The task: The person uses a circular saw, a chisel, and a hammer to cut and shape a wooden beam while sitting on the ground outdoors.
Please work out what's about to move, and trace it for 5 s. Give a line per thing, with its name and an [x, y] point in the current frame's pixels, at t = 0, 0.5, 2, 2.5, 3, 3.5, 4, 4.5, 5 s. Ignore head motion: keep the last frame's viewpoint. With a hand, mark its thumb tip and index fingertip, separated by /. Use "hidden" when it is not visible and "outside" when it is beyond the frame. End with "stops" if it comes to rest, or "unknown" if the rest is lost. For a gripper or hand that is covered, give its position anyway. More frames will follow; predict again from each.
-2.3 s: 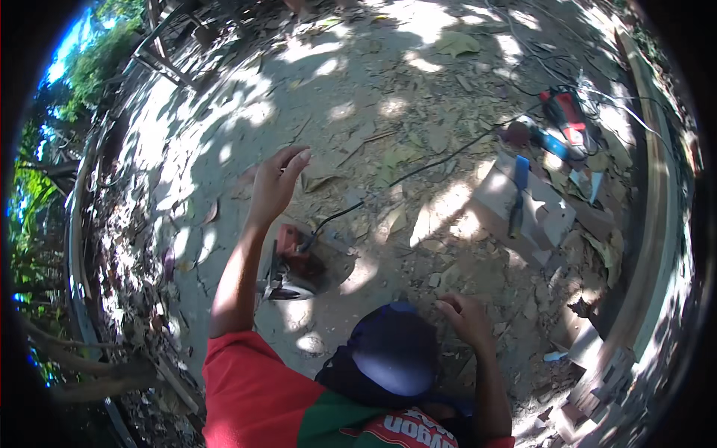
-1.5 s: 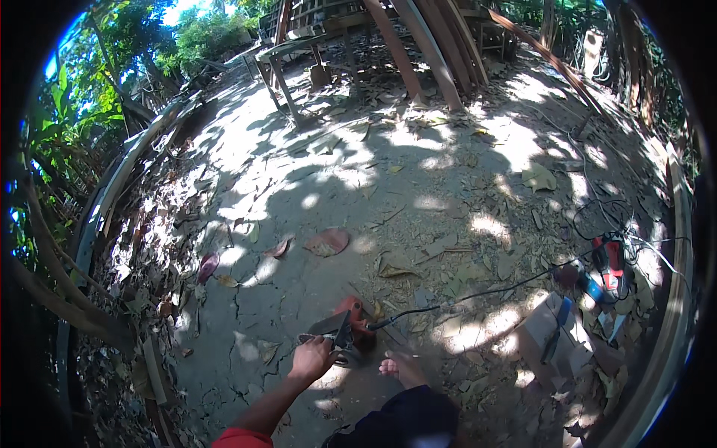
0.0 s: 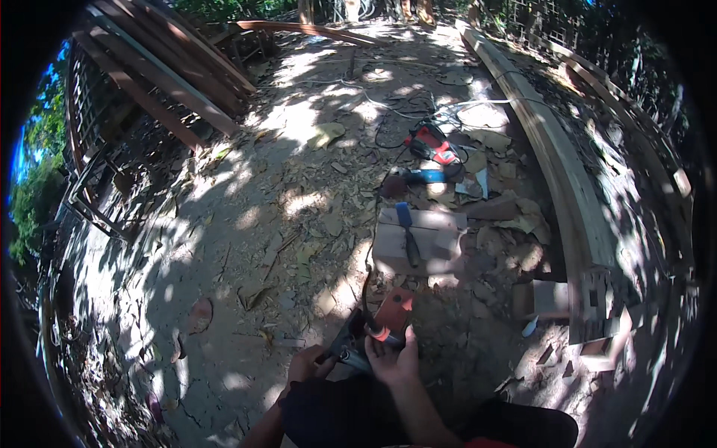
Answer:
orange circular saw: [375, 330] [462, 352] [459, 361] [460, 363] [474, 358] [475, 345] [480, 339] [491, 336] [481, 342]
chisel with black and yellow handle: [408, 234] [408, 234] [340, 278] [314, 308] hidden hidden hidden hidden [319, 292]
small tapered wooden block with a hole: [440, 241] [440, 241] [440, 241] [440, 241] [440, 241] [440, 241] [440, 241] [441, 244] [462, 227]
left hand: [334, 361]/[331, 356] [399, 300]/[400, 293] [337, 295]/[332, 276] [316, 333]/[303, 315] [353, 283]/[351, 274] [376, 283]/[372, 271] [408, 277]/[399, 245] [428, 268]/[434, 228] [456, 249]/[458, 213]
right hand: [411, 327]/[387, 327] [455, 360]/[450, 359] [431, 372]/[442, 365] [431, 371]/[444, 364] [429, 342]/[446, 342] [424, 338]/[436, 323] [422, 334]/[438, 326] [443, 352]/[453, 346] [445, 355]/[456, 352]

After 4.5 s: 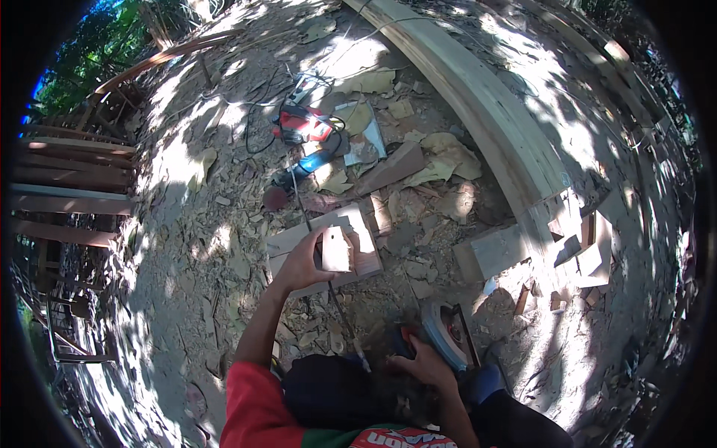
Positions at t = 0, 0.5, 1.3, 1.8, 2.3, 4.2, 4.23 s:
orange circular saw: [435, 339] [435, 347] [433, 342] [405, 268] [370, 265] [350, 267] [351, 267]
small tapered wooden block with a hole: [336, 249] [355, 213] [355, 211] [355, 215] [356, 205] stops
left hand: [338, 278]/[324, 227] [360, 239]/[347, 193] [363, 236]/[348, 211] [348, 226]/[351, 211] [355, 243]/[347, 204] [359, 233]/[350, 198] [359, 233]/[351, 198]
right hand: [393, 361]/[407, 340] [398, 362]/[416, 341] [428, 348]/[432, 345] [415, 297]/[420, 277] [379, 298]/[384, 278] [358, 292]/[368, 280] [359, 293]/[368, 280]

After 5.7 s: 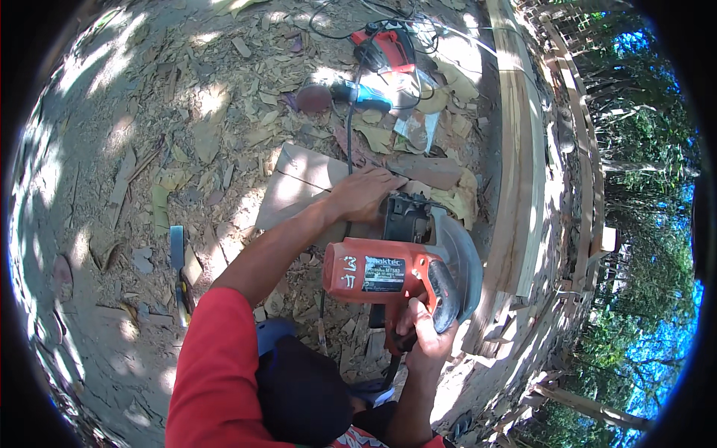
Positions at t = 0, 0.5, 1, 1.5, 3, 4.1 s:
orange circular saw: [406, 269] [406, 261] [407, 251] [409, 242] [415, 209] [419, 181]
left hand: [384, 214]/[403, 180] [386, 212]/[402, 180] [382, 206]/[389, 190] [384, 205]/[391, 189] [389, 216]/[402, 195] [376, 227]/[394, 193]
right hand: [417, 304]/[415, 305] [416, 296]/[419, 297] [421, 285]/[423, 284] [422, 276]/[427, 274] [427, 234]/[429, 233] [430, 191]/[426, 188]

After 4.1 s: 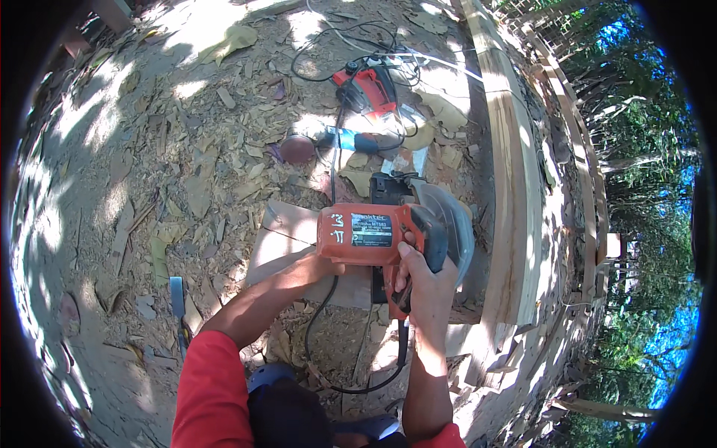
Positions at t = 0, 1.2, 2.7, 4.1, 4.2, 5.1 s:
orange circular saw: [395, 235] [458, 340] [210, 178] [209, 260] stops
small tapered wooden block with a hole: hidden [402, 252] [117, 386] [433, 388] [399, 403] [295, 342]
left hand: [363, 276]/[379, 241] [375, 273]/[391, 219] [144, 419]/[115, 360] [442, 385]/[431, 377] [407, 395]/[397, 390] [280, 342]/[280, 338]
right hand: [407, 245]/[405, 240] [473, 370]/[474, 358] [191, 253]/[194, 235] [445, 383]/[437, 380] [411, 392]/[403, 390] [373, 391]/[374, 388]

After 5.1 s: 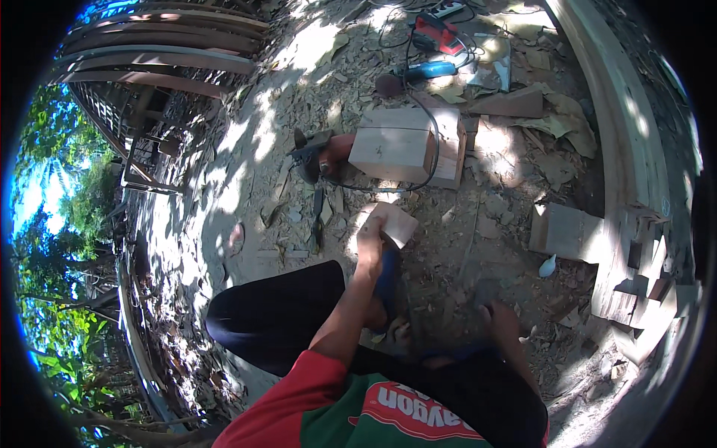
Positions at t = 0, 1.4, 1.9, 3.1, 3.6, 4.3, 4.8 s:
chisel with black and yellow handle: [317, 216] hidden [471, 270] [634, 200] [640, 194] [634, 200] [611, 193]
small tapered wooden block with a hole: [391, 225] [318, 253] [411, 202] [572, 216] stops
left hand: [373, 219]/[380, 222] [306, 245]/[319, 241] [407, 197]/[413, 182] [576, 205]/[580, 206] stops
right hand: [479, 310]/[484, 310] [401, 261]/[398, 239] [470, 276]/[482, 263] [626, 169]/[628, 188] [631, 163]/[635, 177] [627, 171]/[631, 190] [608, 175]/[610, 187]

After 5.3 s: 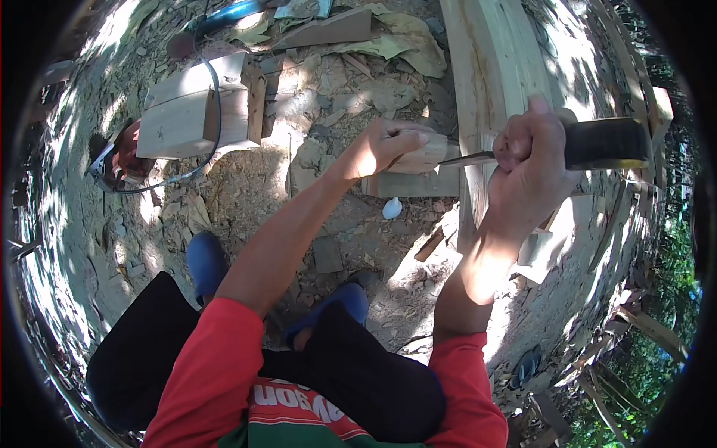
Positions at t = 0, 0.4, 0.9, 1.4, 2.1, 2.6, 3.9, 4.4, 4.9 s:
chisel with black and yellow handle: [538, 149] [517, 147] [495, 185] [313, 240] [294, 263] [294, 263] hidden hidden hidden
small tapered wooden block with a hole: [421, 152] [421, 152] [429, 158] [408, 151] [450, 235] [443, 209] [499, 193] [499, 197] [497, 192]
left hand: [423, 138]/[430, 137] [421, 136]/[428, 134] [425, 138]/[429, 136] [393, 172]/[418, 126] [440, 255]/[438, 217] [439, 242]/[434, 187] [482, 219]/[490, 169] [478, 226]/[488, 175] [475, 220]/[488, 174]
right hand: [524, 96]/[526, 118] [488, 96]/[491, 116] [472, 148]/[475, 162] [311, 238]/[311, 238] [435, 261]/[451, 233] [434, 242]/[431, 220] [431, 286]/[423, 276] [414, 278]/[406, 270] [412, 273]/[401, 265]

